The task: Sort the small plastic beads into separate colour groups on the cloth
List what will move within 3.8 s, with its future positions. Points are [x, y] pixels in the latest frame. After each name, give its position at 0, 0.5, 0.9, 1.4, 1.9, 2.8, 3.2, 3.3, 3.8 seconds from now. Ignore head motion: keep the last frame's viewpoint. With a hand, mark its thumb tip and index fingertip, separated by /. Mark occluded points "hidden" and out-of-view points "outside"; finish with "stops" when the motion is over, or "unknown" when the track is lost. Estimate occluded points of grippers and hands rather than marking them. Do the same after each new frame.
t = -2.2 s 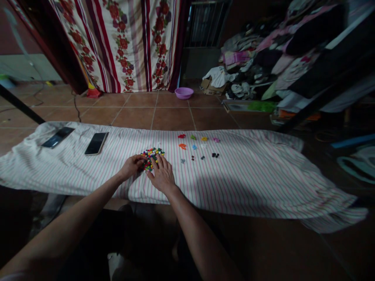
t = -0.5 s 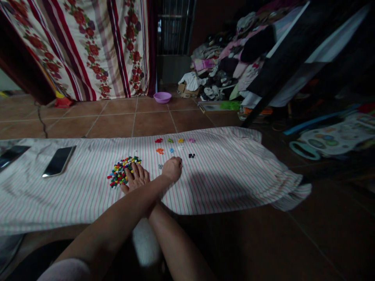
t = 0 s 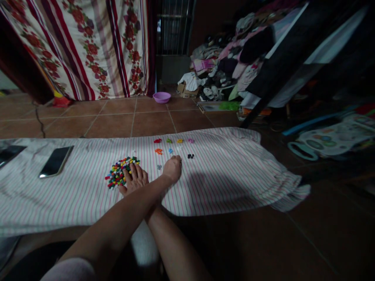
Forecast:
left hand: [178, 163]/[181, 163] [138, 173]/[142, 171] [105, 188]/[105, 186] [113, 184]/[110, 175] [111, 176]/[117, 172] [124, 169]/[126, 168] [123, 169]/[123, 168] stops

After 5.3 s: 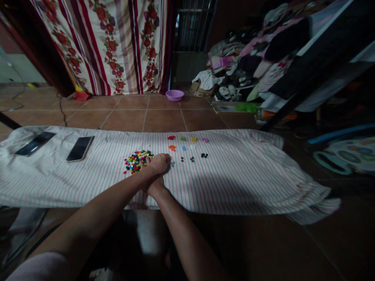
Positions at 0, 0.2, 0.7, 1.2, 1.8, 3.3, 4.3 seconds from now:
right hand: [138, 176]/[139, 162] [139, 176]/[140, 160] [136, 176]/[142, 159] [146, 172]/[145, 160] [148, 172]/[146, 161] [144, 170]/[140, 167] [146, 169]/[140, 166]

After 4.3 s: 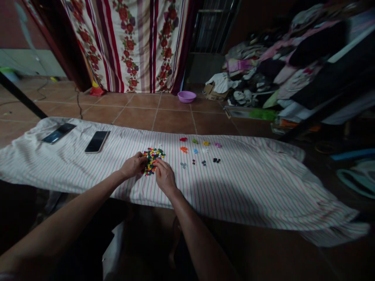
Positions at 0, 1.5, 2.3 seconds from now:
left hand: [144, 164]/[147, 162] [146, 161]/[140, 160] [150, 160]/[144, 159]

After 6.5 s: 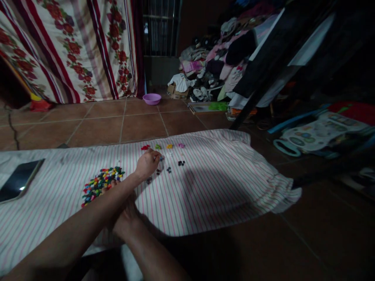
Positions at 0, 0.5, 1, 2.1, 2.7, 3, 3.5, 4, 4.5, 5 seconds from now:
left hand: [158, 156]/[161, 157] [90, 204]/[96, 199] [91, 207]/[95, 199] [83, 207]/[88, 199] [89, 201]/[95, 196] [93, 194]/[100, 190] [118, 176]/[122, 175] [116, 174]/[120, 173] [119, 174]/[123, 173] [120, 175]/[121, 174]
right hand: [102, 211]/[102, 192] [118, 192]/[114, 181] [114, 190]/[111, 185] [103, 201]/[101, 193] [108, 195]/[105, 191] [116, 191]/[109, 185] [120, 189]/[113, 185] stops

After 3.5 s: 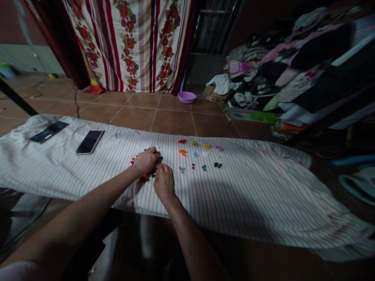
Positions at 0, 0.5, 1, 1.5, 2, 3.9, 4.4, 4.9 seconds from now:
off-white bead: hidden hidden hidden hidden [160, 154] [221, 155] [218, 155] [218, 156]
left hand: [158, 160]/[161, 160] [156, 158]/[159, 158] [158, 159]/[161, 159] [159, 159]/[159, 159] [159, 157]/[158, 156] [220, 155]/[219, 157] [216, 155]/[217, 155] [195, 154]/[197, 154]

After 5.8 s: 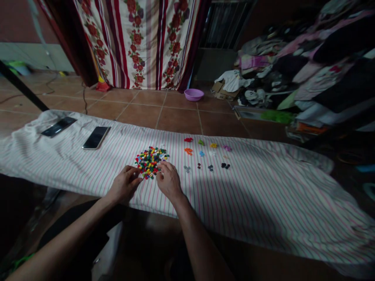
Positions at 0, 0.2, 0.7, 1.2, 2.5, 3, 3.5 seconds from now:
left hand: [141, 177]/[140, 173] [143, 173]/[143, 171] [137, 170]/[139, 166] [135, 166]/[138, 164] [145, 163]/[144, 162] [141, 164]/[144, 164] [143, 160]/[143, 161]
right hand: [161, 172]/[156, 167] [159, 170]/[156, 166] [152, 171]/[152, 166] [157, 169]/[153, 166] stops

